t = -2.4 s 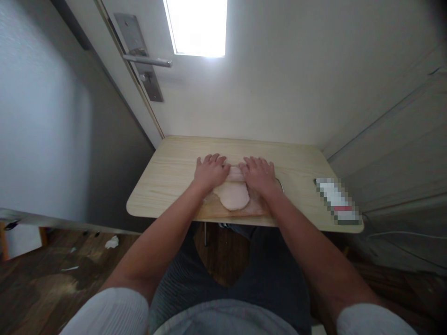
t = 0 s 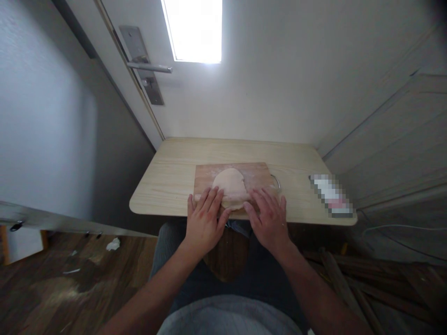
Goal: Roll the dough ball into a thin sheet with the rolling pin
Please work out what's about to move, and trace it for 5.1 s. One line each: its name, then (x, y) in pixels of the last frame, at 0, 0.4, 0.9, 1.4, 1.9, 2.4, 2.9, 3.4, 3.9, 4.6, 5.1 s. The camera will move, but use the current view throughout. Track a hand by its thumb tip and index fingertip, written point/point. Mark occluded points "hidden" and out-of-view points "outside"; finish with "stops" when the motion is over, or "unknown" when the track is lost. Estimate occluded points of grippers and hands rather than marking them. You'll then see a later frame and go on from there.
wooden rolling pin: (233, 197) (234, 188) (234, 194) (235, 207) (233, 199) (232, 187) (233, 195) (231, 188) (227, 182) (229, 189) (228, 181)
left hand: (228, 209)/(225, 190) (222, 182)/(220, 175) (223, 190)/(220, 179) (222, 208)/(221, 192) (223, 196)/(221, 182) (220, 178)/(218, 168) (222, 193)/(221, 181) (219, 182)/(218, 172) (217, 168)/(215, 163) (215, 179)/(214, 172) (217, 169)/(216, 165)
right hand: (247, 202)/(248, 190) (247, 185)/(248, 178) (248, 192)/(250, 183) (251, 215)/(254, 199) (249, 199)/(252, 187) (243, 177)/(247, 170) (247, 191)/(251, 179) (244, 179)/(246, 170) (238, 168)/(241, 160) (241, 178)/(244, 170) (236, 168)/(239, 161)

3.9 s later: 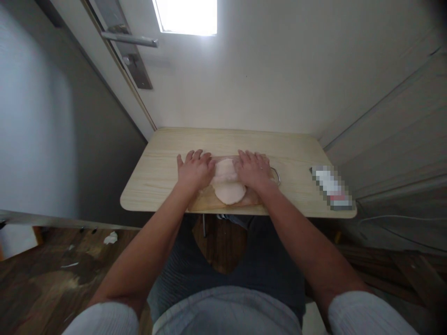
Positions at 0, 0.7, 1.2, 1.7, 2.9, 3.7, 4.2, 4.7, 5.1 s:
wooden rolling pin: (226, 176) (227, 184) (226, 175) (225, 169) (226, 177) (226, 185) (226, 173) (226, 170) (225, 166)
left hand: (214, 162)/(212, 156) (212, 173)/(212, 166) (215, 162)/(213, 158) (213, 150)/(210, 150) (218, 165)/(216, 158) (219, 179)/(215, 167) (217, 161)/(214, 155) (217, 162)/(213, 157) (216, 154)/(214, 151)
right hand: (237, 161)/(240, 153) (241, 172)/(243, 163) (235, 162)/(238, 154) (231, 150)/(235, 147) (235, 167)/(240, 158) (236, 184)/(239, 170) (231, 159)/(239, 151) (234, 179)/(241, 164) (231, 165)/(238, 154)

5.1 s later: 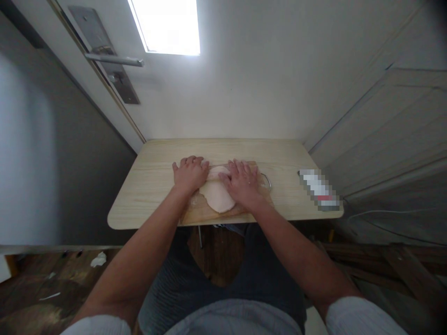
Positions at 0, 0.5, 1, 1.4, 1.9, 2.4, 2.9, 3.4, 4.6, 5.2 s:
wooden rolling pin: (217, 176) (215, 171) (217, 174) (217, 177) (215, 171) (214, 169) (217, 176) (214, 161) (222, 186) (223, 192)
left hand: (207, 164)/(205, 161) (207, 162)/(206, 159) (208, 166)/(205, 165) (209, 169)/(206, 167) (206, 160)/(204, 158) (208, 161)/(206, 161) (209, 166)/(207, 164) (207, 156)/(206, 156) (214, 188)/(210, 174) (215, 202)/(213, 187)
right hand: (223, 174)/(229, 163) (221, 162)/(225, 158) (223, 173)/(229, 164) (223, 179)/(230, 167) (219, 165)/(224, 158) (221, 164)/(225, 160) (224, 175)/(227, 166) (220, 160)/(223, 155) (229, 200)/(234, 179) (234, 200)/(236, 189)

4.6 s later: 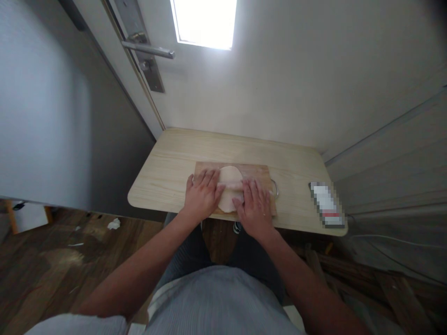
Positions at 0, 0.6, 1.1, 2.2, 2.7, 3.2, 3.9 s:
wooden rolling pin: (230, 185) (230, 191) (229, 194) (231, 198) (233, 173) (233, 167) (232, 163)
flattened pale dough: (230, 189) (228, 190) (228, 188) (227, 174) stops
left hand: (223, 186)/(221, 171) (222, 199)/(222, 185) (225, 171)/(216, 172) (229, 160)/(229, 160) (224, 153)/(222, 151) (224, 152)/(218, 151) (225, 157)/(220, 153)
right hand: (235, 200)/(243, 181) (240, 201)/(243, 191) (239, 202)/(238, 196) (244, 208)/(243, 201) (245, 179)/(242, 172) (247, 160)/(248, 164) (242, 152)/(245, 155)

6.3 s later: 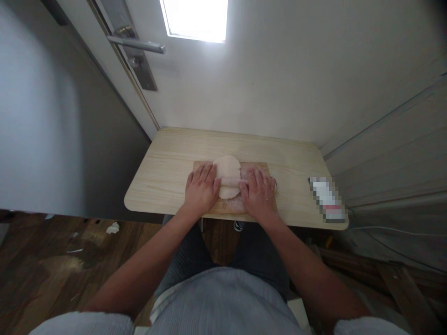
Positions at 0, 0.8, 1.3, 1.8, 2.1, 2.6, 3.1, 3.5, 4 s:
wooden rolling pin: (230, 181) (231, 188) (230, 194) (232, 201) (232, 201) (229, 190) (226, 181) (223, 173) (220, 164)
left hand: (220, 180)/(217, 167) (219, 194)/(218, 177) (219, 205)/(216, 186) (215, 218)/(214, 198) (216, 217)/(214, 197) (218, 203)/(214, 184) (216, 188)/(210, 172) (214, 175)/(210, 164) (211, 158)/(208, 150)
right hand: (242, 183)/(248, 170) (238, 200)/(249, 180) (237, 210)/(251, 190) (235, 225)/(252, 203) (236, 223)/(251, 201) (236, 200)/(247, 182) (233, 181)/(241, 166) (229, 169)/(236, 156) (226, 157)/(233, 148)

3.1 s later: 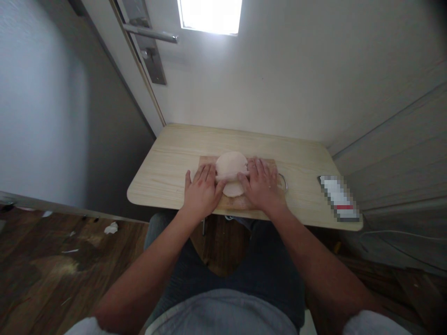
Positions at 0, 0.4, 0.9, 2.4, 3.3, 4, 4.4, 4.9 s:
wooden rolling pin: (234, 175) (230, 168) (227, 159) (236, 156) (239, 157) (241, 162) (241, 165) (242, 168)
left hand: (224, 181)/(217, 166) (221, 168)/(217, 158) (219, 151)/(215, 145) (222, 144)/(218, 151) (231, 147)/(228, 143) (232, 152)/(229, 149) (233, 154)/(230, 149) (236, 157)/(233, 152)
right hand: (241, 175)/(249, 161) (237, 163)/(243, 151) (233, 152)/(240, 144) (249, 161)/(252, 158) (248, 151)/(246, 148) (250, 156)/(252, 154) (250, 160)/(254, 162) (252, 164)/(256, 161)

